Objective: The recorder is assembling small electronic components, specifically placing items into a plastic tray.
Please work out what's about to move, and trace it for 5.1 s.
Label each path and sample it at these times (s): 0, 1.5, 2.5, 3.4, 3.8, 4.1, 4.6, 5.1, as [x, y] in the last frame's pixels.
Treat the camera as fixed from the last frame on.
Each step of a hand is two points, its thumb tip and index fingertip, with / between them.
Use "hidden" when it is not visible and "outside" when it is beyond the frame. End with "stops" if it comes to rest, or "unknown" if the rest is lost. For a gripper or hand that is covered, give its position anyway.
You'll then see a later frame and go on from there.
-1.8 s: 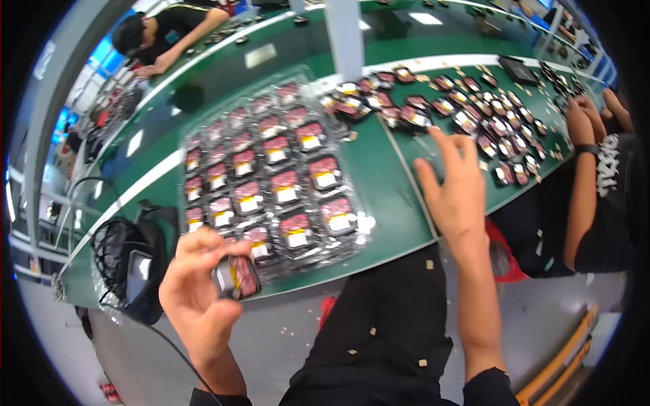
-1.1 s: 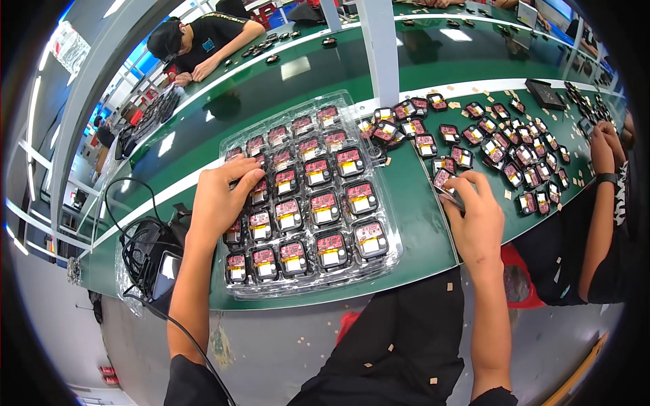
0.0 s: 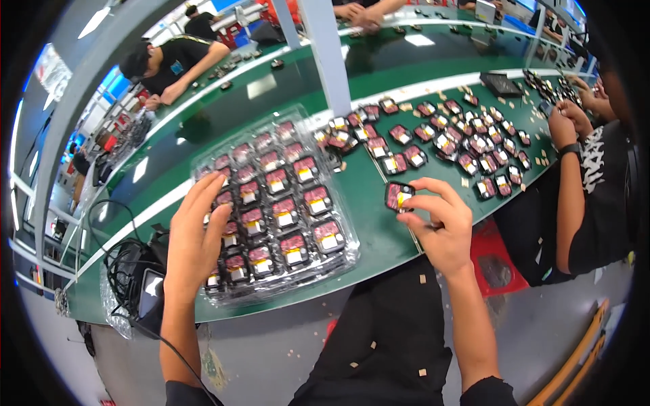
black watch module with red circuit board: [399, 196] [364, 312] [353, 331] [243, 165] stops
black watch module with red circuit board: [393, 163] [393, 163] [393, 163] [397, 183] [397, 188] [399, 190] [414, 186] [402, 225]
metal tweezers: [418, 214] [382, 308] [398, 278] [398, 192] [396, 195] [399, 196] [410, 197] [424, 275]
left hand: [229, 214]/[225, 187] [378, 347]/[358, 295] [366, 361]/[340, 308] [239, 156]/[235, 148] [241, 167]/[242, 153] [245, 163]/[249, 148] [400, 333]/[415, 315] [401, 307]/[410, 294]
right hand: [401, 219]/[407, 201] [391, 314]/[392, 302] [400, 284]/[401, 271] [395, 200]/[404, 188] [394, 202]/[403, 190] [399, 201]/[408, 189] [407, 203]/[421, 174] [412, 310]/[399, 285]

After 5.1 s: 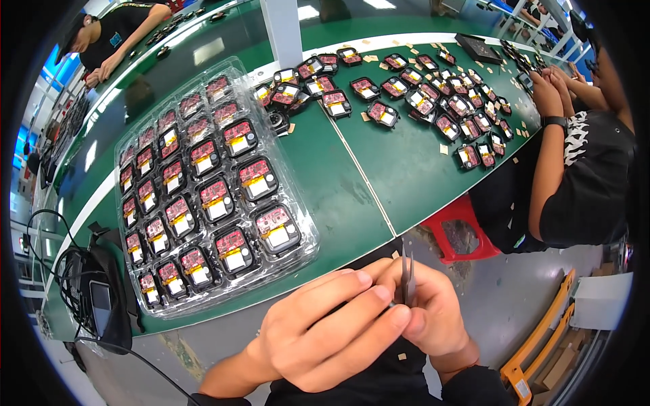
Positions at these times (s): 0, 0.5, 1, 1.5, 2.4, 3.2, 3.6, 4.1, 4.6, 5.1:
black watch module with red circuit board: [373, 208] [349, 303] [349, 301] [351, 304] [347, 302] [333, 310] [340, 313] [341, 307] [234, 291] [185, 130]
black watch module with red circuit board: [467, 156] [467, 156] [467, 156] [467, 156] [467, 156] [467, 156] [467, 156] [467, 156] [467, 156] [412, 176]
black watch module with red circuit board: [485, 154] [485, 154] [485, 154] [485, 154] [485, 154] [485, 154] [485, 154] [485, 154] [485, 154] [435, 153]
metal tweezers: [407, 274] [372, 289] [372, 289] [370, 289] [364, 288] [356, 292] [357, 294] [354, 294] [396, 238] [425, 190]
left hand: [379, 311]/[394, 306] [364, 349]/[329, 274] [363, 343]/[333, 269] [366, 343]/[338, 269] [353, 333]/[330, 269] [344, 340]/[318, 269] [350, 341]/[327, 276] [352, 332]/[330, 280] [256, 320]/[205, 251] [198, 129]/[181, 119]
right hand: [396, 323]/[374, 286] [374, 296]/[384, 277] [380, 294]/[385, 281] [378, 292]/[385, 283] [373, 293]/[379, 286] [371, 295]/[375, 287] [370, 297]/[373, 289] [364, 303]/[369, 292] [471, 168]/[489, 153] [408, 188]/[422, 166]

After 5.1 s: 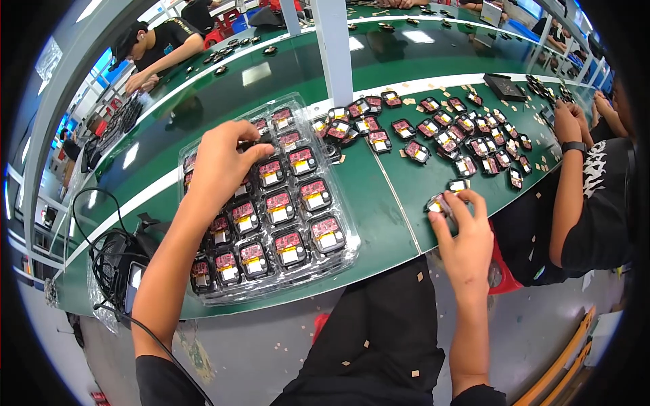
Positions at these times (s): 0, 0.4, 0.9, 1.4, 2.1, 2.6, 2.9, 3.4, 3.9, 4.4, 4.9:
black watch module with red circuit board: [254, 148] [266, 148] [269, 144] stops
black watch module with red circuit board: [440, 206] [395, 228] [394, 231] [395, 232] [380, 297] [350, 293] [350, 295] [353, 297] [348, 298] [354, 301] [347, 305]
metal tweezers: [450, 218] [398, 232] [397, 234] [397, 233] [423, 290] [367, 284] [364, 289] [364, 289] [363, 287] [368, 292] [366, 295]
left hand: [265, 150]/[251, 139] [261, 157]/[260, 145] [264, 151]/[257, 151] [263, 149]/[255, 146] [379, 315]/[382, 298] [353, 322]/[336, 264] [353, 324]/[338, 265] [356, 327]/[340, 270] [344, 319]/[332, 265] [353, 322]/[343, 269] [349, 332]/[335, 277]
right hand: [435, 216]/[448, 197] [390, 239]/[402, 214] [388, 243]/[400, 216] [389, 244]/[399, 217] [381, 331]/[383, 272] [385, 297]/[375, 271] [393, 296]/[378, 280] [387, 301]/[377, 279] [387, 295]/[378, 278] [391, 297]/[382, 282] [393, 294]/[383, 278]

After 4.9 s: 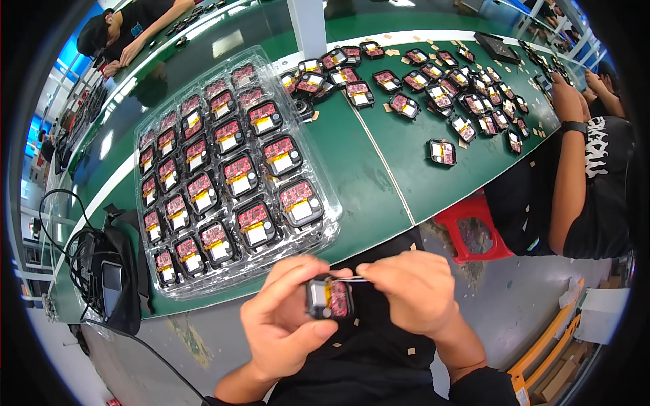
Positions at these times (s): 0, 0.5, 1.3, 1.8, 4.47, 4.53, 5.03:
black watch module with red circuit board: [329, 298] [223, 119] [258, 91] [256, 91] stops
black watch module with red circuit board: [442, 152] [439, 157] [430, 167] [415, 192] [398, 210] stops
metal tweezers: [351, 279] [443, 164] [433, 175] [418, 202] [407, 220] stops
left hand: [335, 329]/[312, 263] [237, 147]/[216, 98] [258, 117]/[253, 99] [260, 117]/[252, 95] [241, 103]/[251, 87] [245, 102]/[251, 87] [248, 104]/[250, 95]
right hand: [384, 275]/[370, 259] [428, 169]/[447, 154] [420, 178]/[438, 164] [415, 207]/[421, 182] [397, 228]/[400, 202] stops

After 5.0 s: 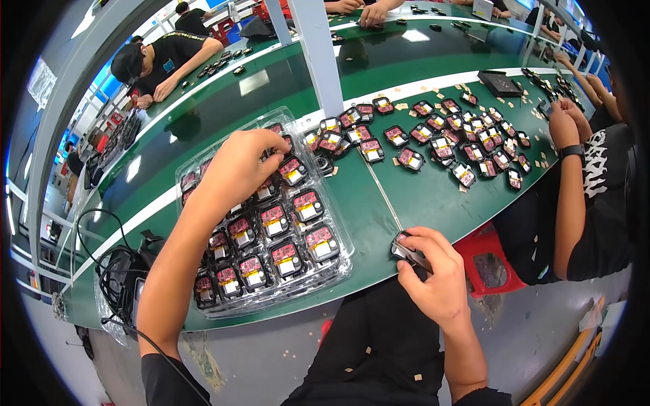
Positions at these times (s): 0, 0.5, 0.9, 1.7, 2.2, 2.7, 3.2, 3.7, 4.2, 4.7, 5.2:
black watch module with red circuit board: [403, 248] [403, 247] [403, 246] [403, 246] [404, 246] [404, 252] [374, 319] [366, 307] [374, 312] [344, 311] [343, 304]
metal tweezers: [411, 255] [411, 255] [411, 254] [411, 254] [412, 254] [415, 266] [400, 342] [378, 340] [395, 328] [365, 328] [361, 306]
left hand: [279, 157]/[281, 149] [280, 158]/[277, 153] [285, 157]/[282, 152] [294, 161]/[282, 159] [298, 181]/[294, 161] [303, 196]/[302, 166] [358, 329]/[383, 295] [362, 320]/[369, 287] [356, 332]/[357, 285] [367, 328]/[340, 281] [354, 328]/[333, 276]
right hand: [403, 263]/[406, 241] [403, 262]/[406, 241] [403, 262]/[406, 240] [403, 261]/[406, 240] [403, 261]/[406, 241] [401, 274]/[406, 246] [373, 337]/[382, 300] [372, 326]/[371, 295] [356, 343]/[387, 303] [345, 357]/[352, 309] [380, 312]/[378, 300]

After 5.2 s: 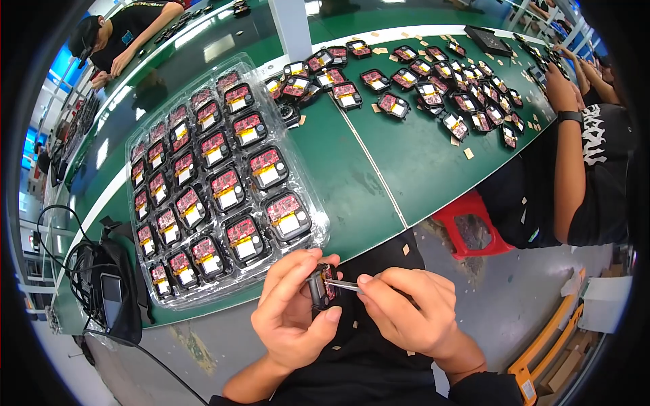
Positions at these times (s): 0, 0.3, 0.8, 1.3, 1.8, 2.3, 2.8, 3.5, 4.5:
black watch module with red circuit board: [322, 286] [327, 289] [330, 288] [333, 295] [336, 293] [332, 292] [333, 295] [146, 230] [141, 147]
black watch module with red circuit board: [346, 95] [346, 95] [346, 95] [346, 95] [346, 95] [346, 95] [346, 95] [346, 95] [367, 139]
metal tweezers: [344, 285] [349, 282] [347, 278] [351, 280] [352, 279] [350, 279] [348, 284] [364, 145] [366, 159]
left hand: [339, 315]/[307, 252] [344, 310]/[318, 260] [345, 313]/[318, 260] [332, 315]/[312, 256] [336, 316]/[315, 255] [332, 312]/[312, 254] [335, 315]/[315, 262] [156, 249]/[121, 222] [136, 160]/[140, 148]
right hand: [367, 290]/[365, 278] [384, 293]/[373, 277] [367, 288]/[368, 272] [366, 287]/[372, 274] [363, 284]/[370, 271] [365, 283]/[371, 272] [365, 289]/[367, 278] [362, 153]/[373, 107] [362, 170]/[374, 148]

